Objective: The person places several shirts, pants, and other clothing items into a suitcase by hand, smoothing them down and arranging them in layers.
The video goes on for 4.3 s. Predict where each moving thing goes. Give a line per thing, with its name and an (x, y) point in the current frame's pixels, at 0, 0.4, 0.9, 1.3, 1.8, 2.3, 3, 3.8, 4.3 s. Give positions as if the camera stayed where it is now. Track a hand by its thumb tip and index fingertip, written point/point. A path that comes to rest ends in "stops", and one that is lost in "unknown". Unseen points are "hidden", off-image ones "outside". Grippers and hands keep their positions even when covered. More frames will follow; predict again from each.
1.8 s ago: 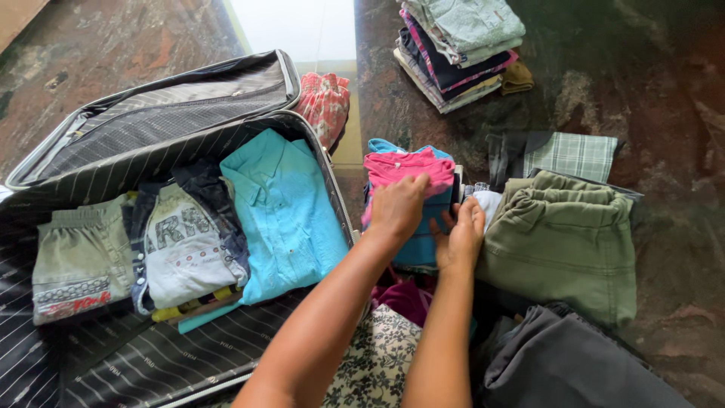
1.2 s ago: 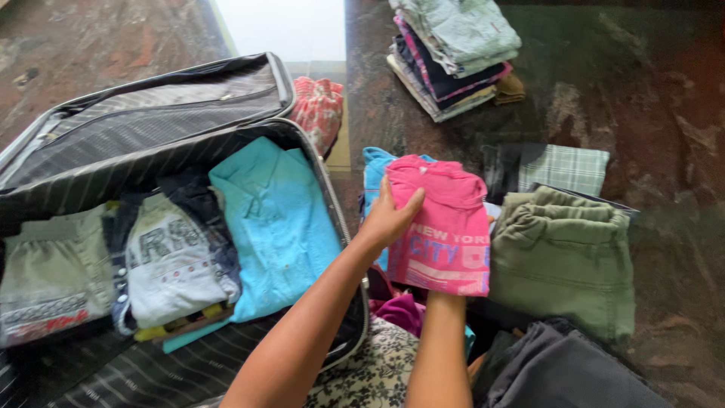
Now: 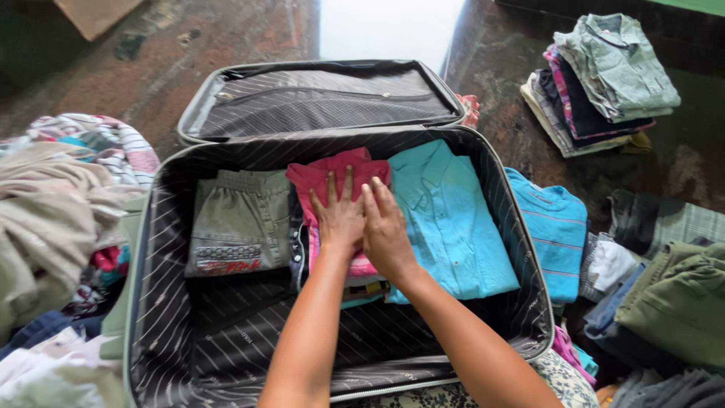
blue striped T-shirt: (548, 236) (548, 236) (548, 236) (548, 236) (548, 236) (536, 240) (586, 247) (506, 222) (361, 223)
left hand: (373, 206)/(370, 176) (377, 215)/(361, 173) (381, 212)/(356, 172) (379, 215)/(357, 173) (433, 191)/(432, 182) (529, 276)/(533, 239) (596, 288)/(603, 275) (464, 205)/(443, 176) (340, 214)/(308, 176)
right hand: (370, 219)/(369, 186) (349, 193)/(363, 172) (345, 195)/(353, 169) (343, 194)/(353, 170) (587, 221)/(581, 211) (545, 267)/(559, 256) (613, 250)/(591, 234) (564, 185)/(513, 166) (392, 228)/(399, 190)

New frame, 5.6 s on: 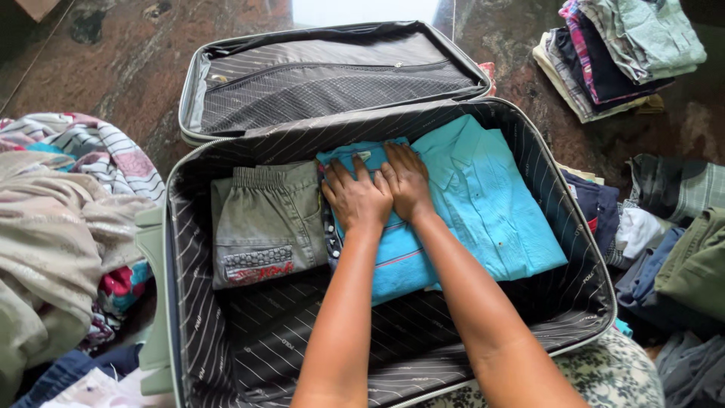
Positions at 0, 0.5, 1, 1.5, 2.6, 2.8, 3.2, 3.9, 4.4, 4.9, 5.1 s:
blue striped T-shirt: (376, 222) (375, 228) (398, 301) stops
navy shirt with red patch: (594, 213) (594, 213) (594, 213) (557, 223) (592, 226) (632, 223) (602, 254) (409, 232) (387, 216) (393, 212) (385, 209)
left hand: (380, 172)/(353, 155) (373, 178)/(350, 162) (413, 176)/(404, 156) (542, 196)/(521, 182) (579, 189)/(553, 196) (624, 183)/(583, 174) (595, 203)/(596, 187) (378, 210)/(378, 188) (356, 174)/(351, 154) (372, 158)/(357, 128) (396, 166)/(387, 141)
right hand: (382, 169)/(386, 146) (374, 185)/(377, 172) (575, 195)/(568, 178) (594, 254)/(597, 238) (607, 237)/(602, 234) (652, 244)/(652, 245) (636, 296)/(608, 262) (460, 227)/(448, 197) (419, 181)/(420, 156) (404, 185)/(426, 148) (396, 192)/(407, 156)

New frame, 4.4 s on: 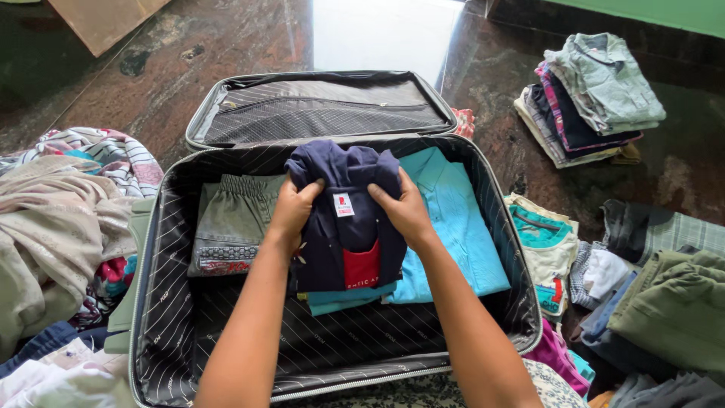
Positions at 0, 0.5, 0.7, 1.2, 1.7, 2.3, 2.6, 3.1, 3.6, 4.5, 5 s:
navy shirt with red patch: (347, 220) (348, 213) (347, 213) (342, 220) (342, 224) (333, 225) (335, 222) (343, 221) (351, 217) (329, 162) (329, 162)
white and teal T-shirt with red number: (544, 254) (544, 254) (544, 254) (544, 254) (544, 254) (544, 254) (544, 254) (544, 254) (544, 254) (520, 239) (525, 242)
left hand: (320, 182)/(319, 167) (333, 169)/(319, 144) (359, 178)/(353, 158) (346, 180)/(341, 163) (344, 182)/(330, 161) (288, 212)/(274, 198) (338, 193)/(319, 172) (345, 183)/(329, 165) (345, 187)/(333, 168) (516, 271)/(517, 271) (508, 273)/(513, 269)
right hand: (371, 189)/(375, 169) (358, 192)/(375, 161) (355, 199)/(364, 169) (349, 179)/(364, 162) (351, 182)/(363, 160) (351, 183)/(361, 163) (350, 183)/(360, 165) (351, 184)/(358, 164) (371, 199)/(374, 179) (538, 271)/(544, 267) (548, 268)/(558, 262)

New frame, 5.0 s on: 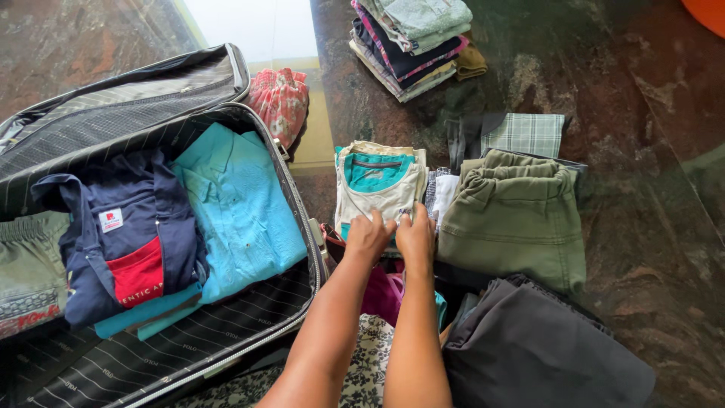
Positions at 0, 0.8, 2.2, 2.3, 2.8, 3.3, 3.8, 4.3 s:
white and teal T-shirt with red number: (379, 195) (402, 208) (165, 246) (170, 244) (159, 249) (161, 250) (153, 245) (128, 251)
cream T-shirt with red lettering: (383, 147) (383, 147) (383, 147) (383, 147) (383, 147) (383, 147) (383, 147) (378, 196)
left hand: (382, 230)/(387, 223) (402, 255)/(413, 228) (136, 212)/(120, 192) (138, 213)/(124, 195) (131, 219)/(115, 198) (130, 220)/(114, 199) (147, 202)/(147, 196) (396, 236)/(399, 226)
right hand: (405, 214)/(419, 203) (418, 201)/(406, 196) (154, 212)/(162, 184) (160, 217)/(167, 188) (149, 219)/(152, 190) (149, 220)/(153, 191) (203, 202)/(209, 184) (406, 226)/(411, 224)

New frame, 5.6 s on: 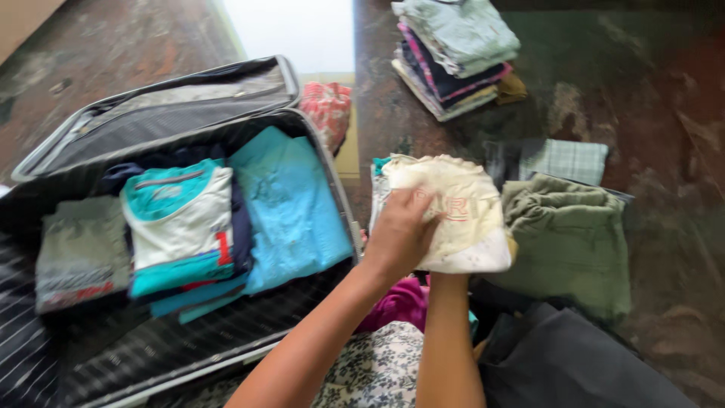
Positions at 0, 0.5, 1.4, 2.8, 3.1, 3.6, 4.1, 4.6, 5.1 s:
cream T-shirt with red lettering: (449, 213) (230, 203) (207, 219) (185, 213) (185, 213) (185, 213) (185, 213) (185, 213) hidden
white T-shirt with green print and teal collar: (379, 187) (379, 187) (379, 187) (379, 187) (379, 187) (416, 209) (445, 205) (184, 217) (181, 239)
left hand: (439, 219)/(433, 195) (188, 199)/(187, 171) (188, 186)/(186, 169) (240, 178)/(235, 152) (448, 198)/(452, 180) (400, 214)/(366, 199) (436, 181)/(435, 158) (183, 220)/(154, 184) (202, 190)/(185, 168)
right hand: (462, 200)/(440, 190) (279, 187)/(258, 176) (205, 198)/(206, 172) (377, 183)/(377, 169) (438, 212)/(442, 209) (425, 224)/(451, 215) (454, 212)/(465, 178) (248, 214)/(260, 166) (210, 198)/(214, 175)

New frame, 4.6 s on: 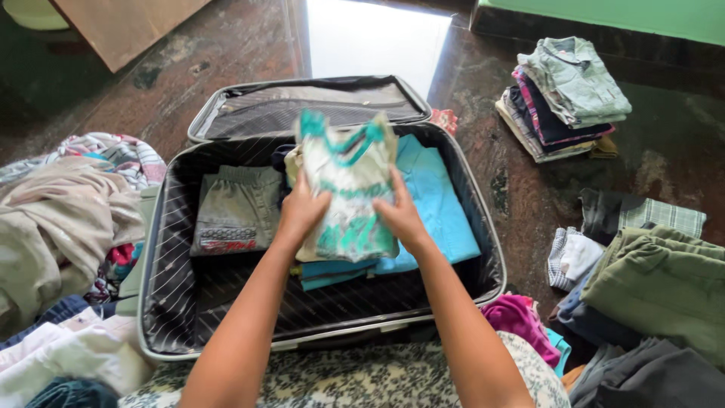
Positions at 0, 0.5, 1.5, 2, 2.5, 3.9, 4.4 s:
white T-shirt with green print and teal collar: (349, 190) (321, 212) (305, 205) (325, 208) (333, 211) (332, 200) (332, 200)
olive green pants: (662, 286) (662, 286) (662, 286) (662, 286) (662, 286) (636, 279) (641, 274)
left hand: (327, 195)/(305, 161) (329, 176)/(317, 154) (330, 184)/(322, 163) (333, 186)/(327, 165) (334, 186)/(322, 168) (593, 289)/(563, 264) (627, 273)/(608, 259)
right hand: (374, 203)/(391, 166) (329, 184)/(335, 166) (335, 192)/(342, 177) (333, 196)/(340, 177) (372, 220)/(376, 197) (657, 303)/(681, 299) (657, 297)/(673, 294)

